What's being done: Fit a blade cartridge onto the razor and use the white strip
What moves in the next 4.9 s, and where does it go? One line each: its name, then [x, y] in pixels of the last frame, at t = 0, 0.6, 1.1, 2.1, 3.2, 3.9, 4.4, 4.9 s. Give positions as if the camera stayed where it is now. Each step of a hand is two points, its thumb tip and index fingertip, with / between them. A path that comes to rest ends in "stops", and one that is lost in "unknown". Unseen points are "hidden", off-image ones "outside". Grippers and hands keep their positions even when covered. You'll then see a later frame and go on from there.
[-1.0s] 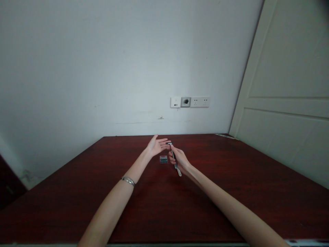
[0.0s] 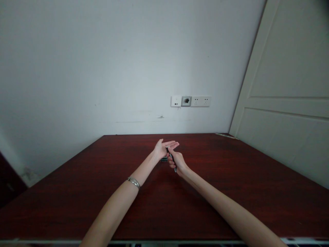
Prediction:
silver and black razor handle: [171, 156] [172, 157] [173, 156] [178, 151] [169, 147] [166, 148] stops
long white strip: [176, 166] [176, 166] [176, 166] [176, 166] [176, 166] [176, 166] [177, 165] [174, 152]
small dark blade cartridge: [166, 148] [165, 150] [159, 150] [149, 157] [147, 157] hidden hidden hidden
left hand: [164, 139]/[174, 142] [162, 142]/[170, 142] [154, 143]/[162, 142] [145, 144]/[151, 146] [173, 155]/[173, 149] [171, 152]/[170, 150] stops
right hand: [168, 148]/[168, 156] [169, 148]/[167, 155] [169, 147]/[167, 154] [177, 143]/[173, 148] [168, 143]/[169, 144] [175, 144]/[173, 145] [174, 160]/[174, 157] [176, 154]/[175, 153]

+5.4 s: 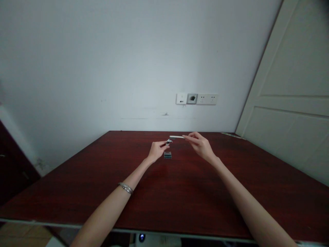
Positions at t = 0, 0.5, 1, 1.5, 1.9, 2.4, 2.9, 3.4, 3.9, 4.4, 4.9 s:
long white strip: [179, 137] [179, 137] [180, 136] [179, 136] [181, 133] [182, 133] [183, 133] [181, 136] [178, 136] [181, 130] [179, 135]
left hand: [169, 146]/[170, 143] [170, 147]/[171, 145] [170, 148]/[171, 148] [170, 148]/[171, 149] [172, 147]/[172, 148] stops
right hand: [189, 140]/[183, 136] [188, 140]/[183, 136] [189, 140]/[183, 136] [188, 141]/[183, 137] [190, 138]/[184, 133] [191, 138]/[185, 133] [192, 139]/[187, 133] [187, 140]/[183, 138] [184, 137]/[182, 136] stops

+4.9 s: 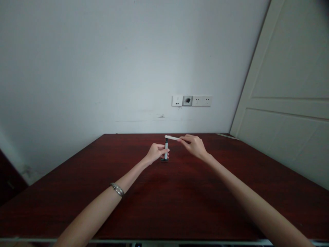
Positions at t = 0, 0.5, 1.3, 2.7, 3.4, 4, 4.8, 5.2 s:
silver and black razor handle: [166, 147] [166, 146] [167, 146] [168, 145] [169, 146] [169, 146] [166, 138] [166, 144]
long white strip: [175, 139] [182, 132] [176, 140] [177, 142] [176, 142] [173, 146] [168, 147] [174, 138]
right hand: [181, 139]/[180, 138] [184, 136]/[185, 139] [177, 145]/[174, 151] [177, 146]/[176, 154] [176, 146]/[176, 153] [173, 148]/[173, 155] [171, 150]/[169, 156] [177, 142]/[174, 134]

